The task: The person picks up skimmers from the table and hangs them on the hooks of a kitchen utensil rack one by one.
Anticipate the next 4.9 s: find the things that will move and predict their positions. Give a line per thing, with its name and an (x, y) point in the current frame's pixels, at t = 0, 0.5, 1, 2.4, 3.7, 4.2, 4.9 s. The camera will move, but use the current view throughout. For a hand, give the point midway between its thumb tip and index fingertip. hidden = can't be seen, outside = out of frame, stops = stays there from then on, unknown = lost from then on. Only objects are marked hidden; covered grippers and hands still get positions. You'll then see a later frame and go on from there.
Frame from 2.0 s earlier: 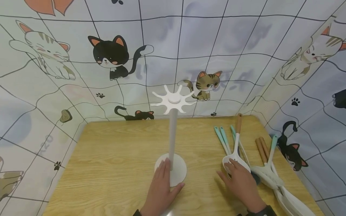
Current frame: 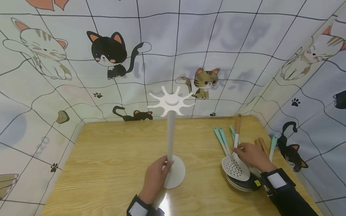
white skimmer with wooden handle: (236, 149) (234, 149) (235, 149) (234, 150) (218, 132) (211, 133) (209, 138)
right hand: (237, 149) (236, 147) (236, 147) (237, 146) (217, 133) (210, 136) (206, 141)

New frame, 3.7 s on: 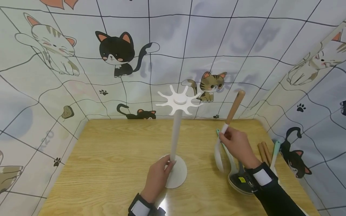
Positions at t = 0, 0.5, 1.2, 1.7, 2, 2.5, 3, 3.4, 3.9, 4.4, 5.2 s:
white skimmer with wooden handle: (222, 133) (217, 134) (215, 139) (214, 143) (217, 143) (216, 145) (213, 145) (212, 144) (209, 144) (207, 145) (201, 145)
right hand: (221, 134) (214, 138) (211, 142) (210, 145) (213, 146) (211, 148) (209, 148) (207, 148) (205, 147) (201, 147) (196, 148)

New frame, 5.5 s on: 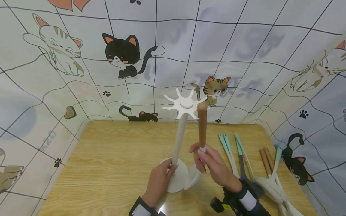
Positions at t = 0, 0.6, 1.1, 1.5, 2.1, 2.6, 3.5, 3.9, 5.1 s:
white skimmer with wooden handle: (203, 149) (200, 148) (199, 148) (200, 148) (199, 147) (200, 147) (200, 147) (197, 145) (197, 145)
right hand: (197, 152) (195, 151) (193, 152) (194, 153) (195, 156) (199, 158) (205, 159) (211, 163) (246, 156)

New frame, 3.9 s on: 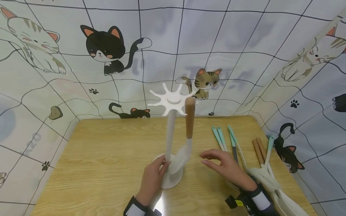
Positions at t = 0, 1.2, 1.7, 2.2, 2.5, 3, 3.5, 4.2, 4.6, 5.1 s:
white skimmer with mint handle: (241, 151) (241, 151) (239, 151) (238, 151) (240, 149) (242, 137) (232, 130) (220, 129) (214, 126) (209, 125)
right hand: (204, 159) (239, 149) (243, 153) (242, 159) (243, 157) (242, 143) (233, 139) (220, 131) (215, 128) (212, 129)

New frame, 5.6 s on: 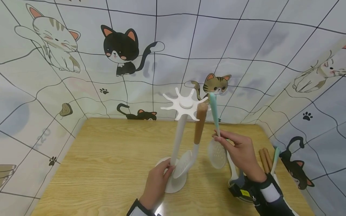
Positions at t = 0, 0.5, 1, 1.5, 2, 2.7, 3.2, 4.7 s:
white skimmer with mint handle: (218, 133) (216, 133) (213, 133) (209, 135) (205, 136) (201, 138) (201, 142) (201, 143)
right hand: (219, 136) (217, 135) (214, 137) (210, 139) (205, 140) (200, 141) (200, 142) (220, 159)

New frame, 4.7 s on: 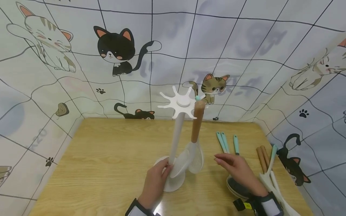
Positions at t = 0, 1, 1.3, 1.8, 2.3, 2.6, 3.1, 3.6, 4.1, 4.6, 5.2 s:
dark gray skimmer with mint handle: (237, 155) (238, 158) (237, 157) (239, 157) (240, 158) (240, 159) (238, 154) (237, 148) (232, 144) (224, 139) (215, 129)
right hand: (218, 158) (231, 164) (230, 166) (233, 164) (244, 167) (243, 169) (242, 162) (240, 153) (232, 148) (223, 139) (215, 130)

